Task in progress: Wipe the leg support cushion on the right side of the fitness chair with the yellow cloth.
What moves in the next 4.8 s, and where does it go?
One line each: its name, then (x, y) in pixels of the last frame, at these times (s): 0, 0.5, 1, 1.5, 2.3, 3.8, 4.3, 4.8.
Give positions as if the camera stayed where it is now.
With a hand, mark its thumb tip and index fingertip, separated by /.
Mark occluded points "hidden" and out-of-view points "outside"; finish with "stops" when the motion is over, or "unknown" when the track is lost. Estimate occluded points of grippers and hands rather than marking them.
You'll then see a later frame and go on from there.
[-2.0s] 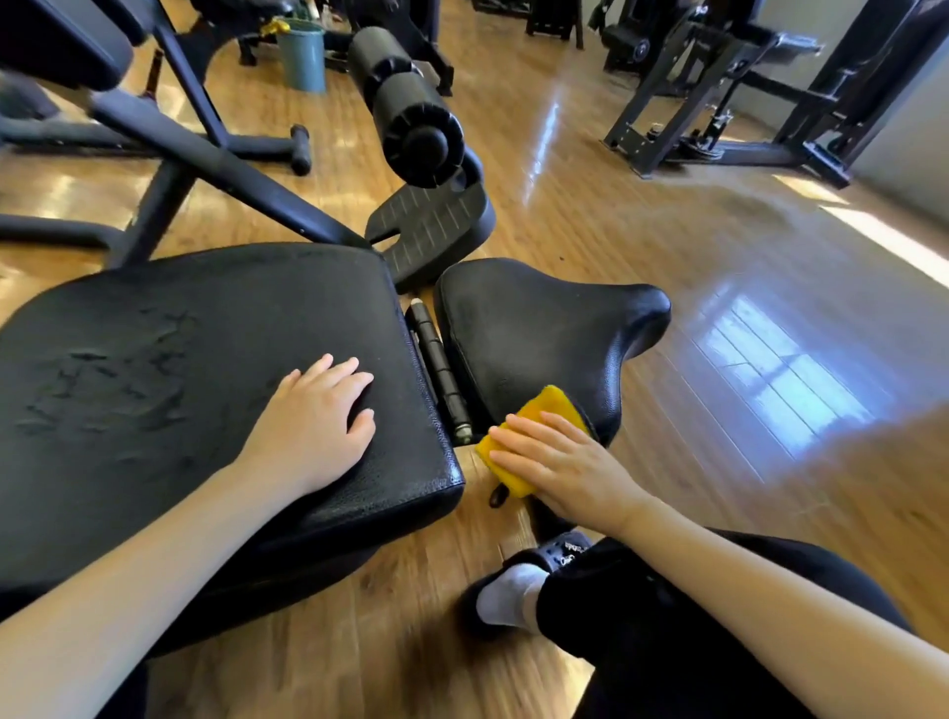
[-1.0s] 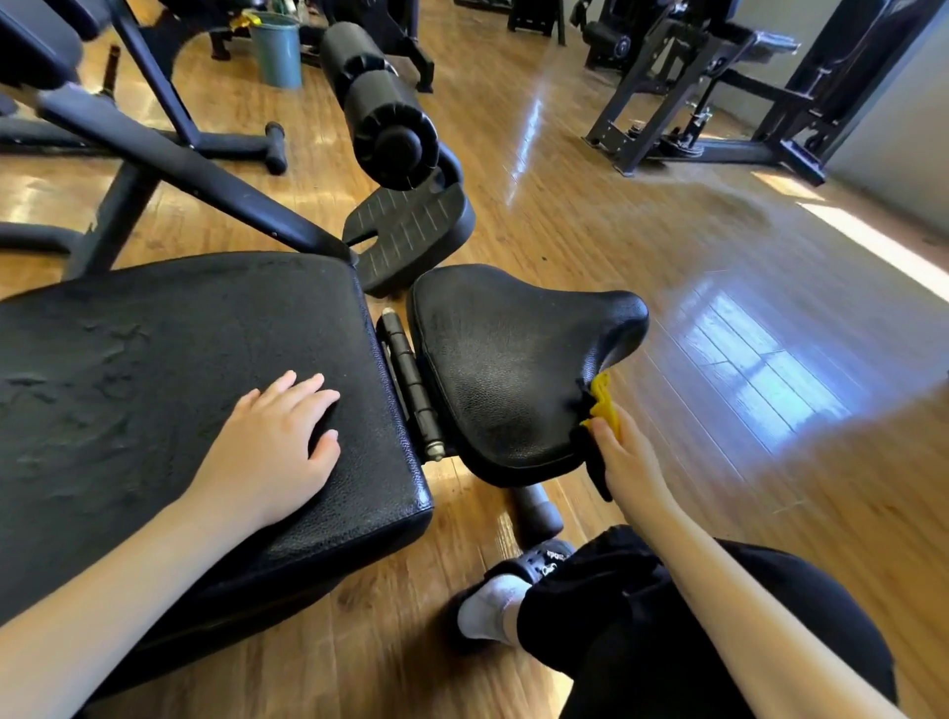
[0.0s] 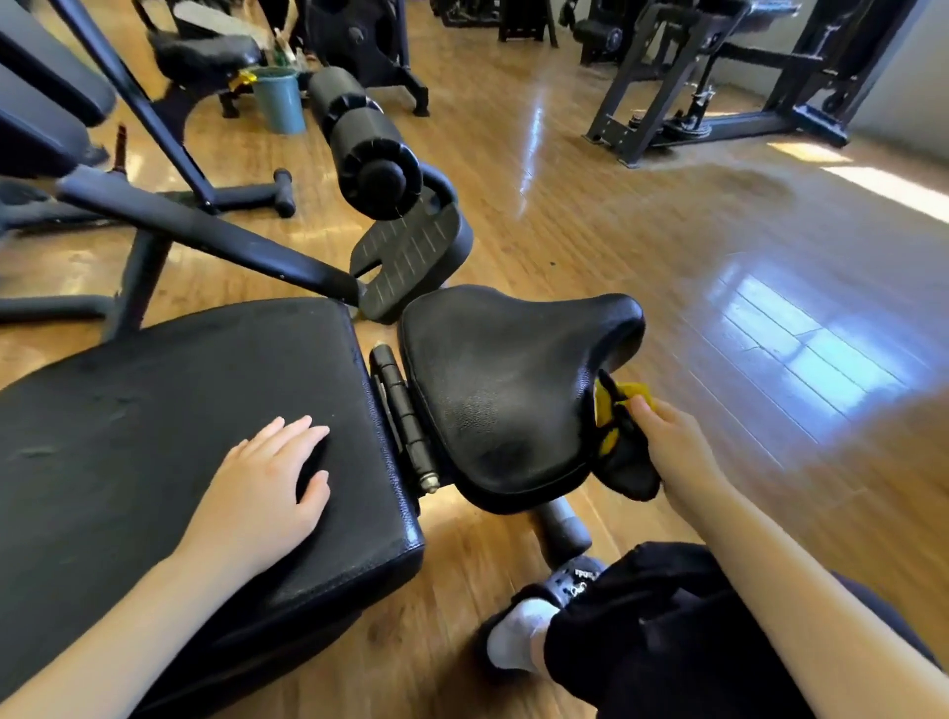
yellow cloth with black trim: (620, 430) (674, 331) (661, 289) (663, 294) (570, 279) (528, 240) (546, 255) (470, 262)
left hand: (323, 466)/(324, 419) (517, 399)/(484, 355) (556, 384)/(520, 338) (563, 383)/(529, 339) (544, 367)/(510, 333) (552, 365)/(521, 330) (572, 377)/(538, 340) (525, 356)/(467, 314)
right hand: (632, 397)/(614, 414) (663, 333)/(666, 318) (654, 293)/(653, 302) (657, 292)/(669, 306) (571, 289)/(561, 277) (522, 241)/(531, 261) (544, 256)/(556, 276) (456, 269)/(470, 280)

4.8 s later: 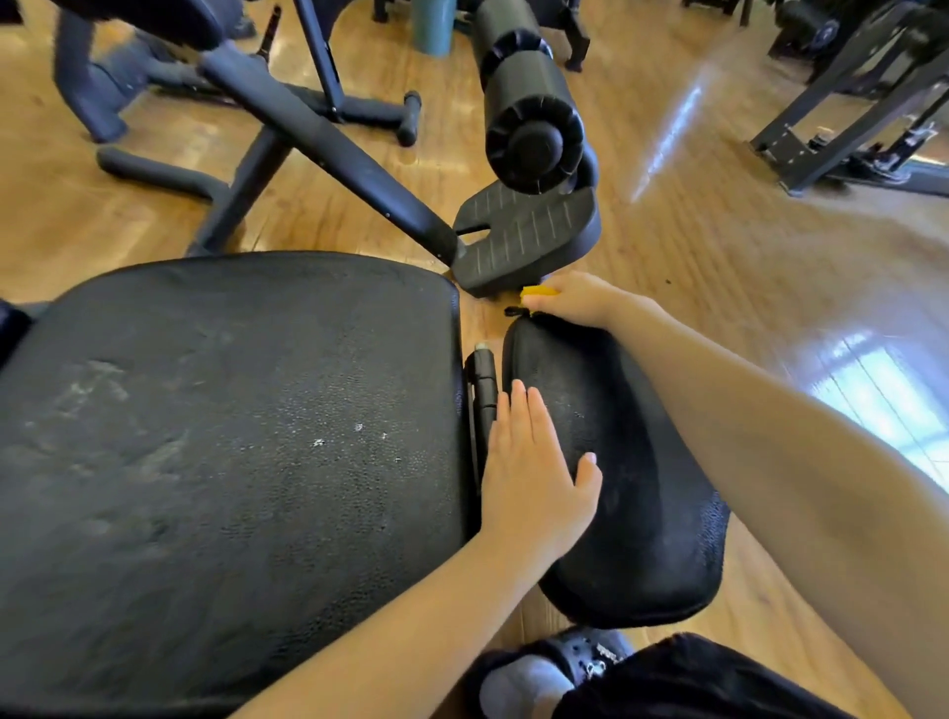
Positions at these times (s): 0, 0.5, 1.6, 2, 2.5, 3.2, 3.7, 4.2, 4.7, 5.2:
yellow cloth with black trim: (537, 293) (497, 295) (577, 379) (369, 430) (382, 433) (497, 396) (574, 474) (682, 490) (596, 551) (498, 546)
left hand: (588, 437)/(524, 369) (556, 418)/(471, 368) (404, 523)/(345, 420) (338, 563)/(248, 440) (292, 551)/(200, 438) (308, 552)/(225, 443) (335, 543)/(276, 441) (371, 562)/(322, 448) (388, 664)/(348, 556) (19, 661)/(32, 558)
right hand: (520, 300)/(533, 314) (474, 306)/(482, 311) (543, 412)/(536, 369) (350, 447)/(326, 418) (351, 471)/(345, 410) (502, 417)/(482, 379) (573, 512)/(554, 476) (644, 513)/(645, 470) (563, 575)/(562, 535) (495, 552)/(488, 544)

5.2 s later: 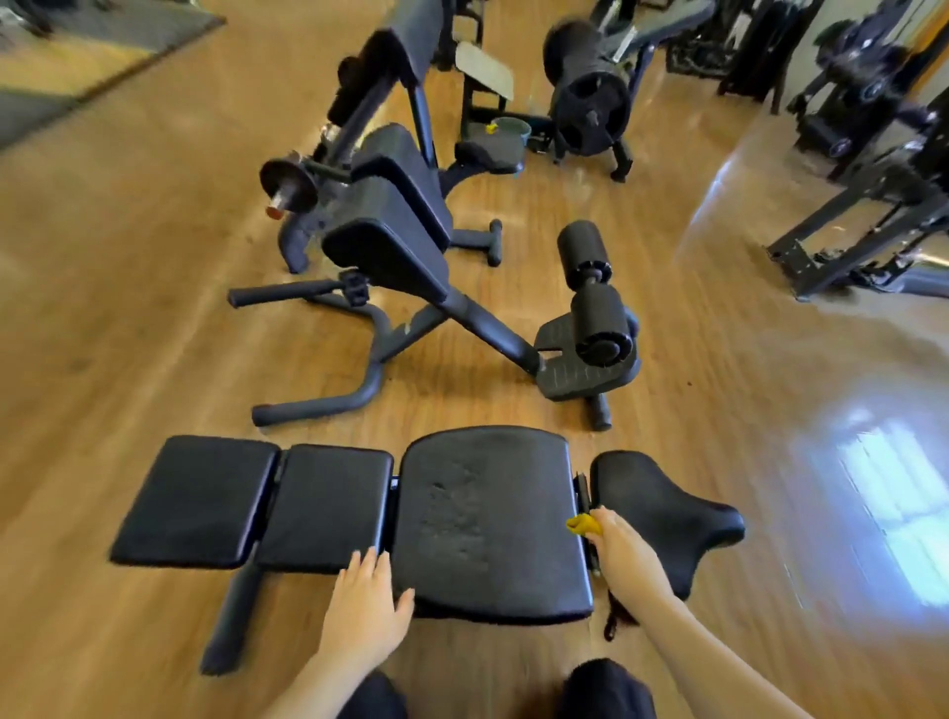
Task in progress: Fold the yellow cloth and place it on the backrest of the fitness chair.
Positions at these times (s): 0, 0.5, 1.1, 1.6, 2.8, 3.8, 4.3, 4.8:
yellow cloth with black trim: (587, 528) (436, 501) (182, 471) outside outside outside outside outside
left hand: (412, 575)/(383, 538) outside outside outside outside outside outside outside
right hand: (587, 530)/(581, 527) (417, 478)/(392, 493) (181, 437)/(168, 459) outside outside outside outside outside

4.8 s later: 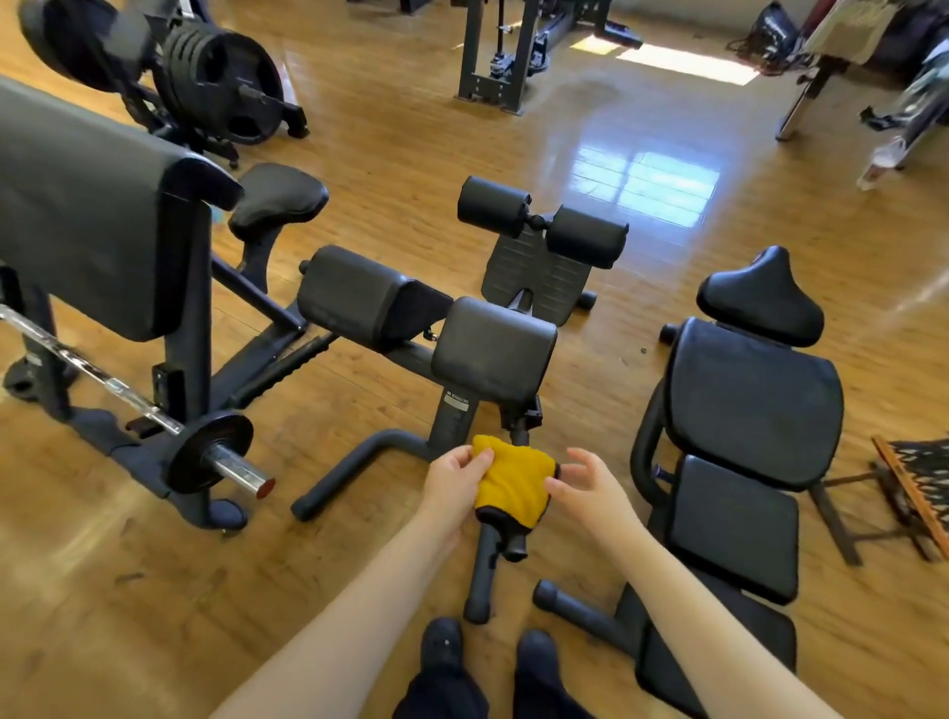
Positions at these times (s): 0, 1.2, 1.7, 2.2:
yellow cloth with black trim: (513, 482) (529, 447) (519, 468) (516, 508)
left hand: (491, 446)/(495, 447) (511, 438)/(518, 418) (498, 424)/(510, 429) (495, 489)/(489, 485)
right hand: (546, 475)/(559, 446) (543, 440)/(528, 429) (550, 426)/(543, 430) (543, 497)/(540, 491)

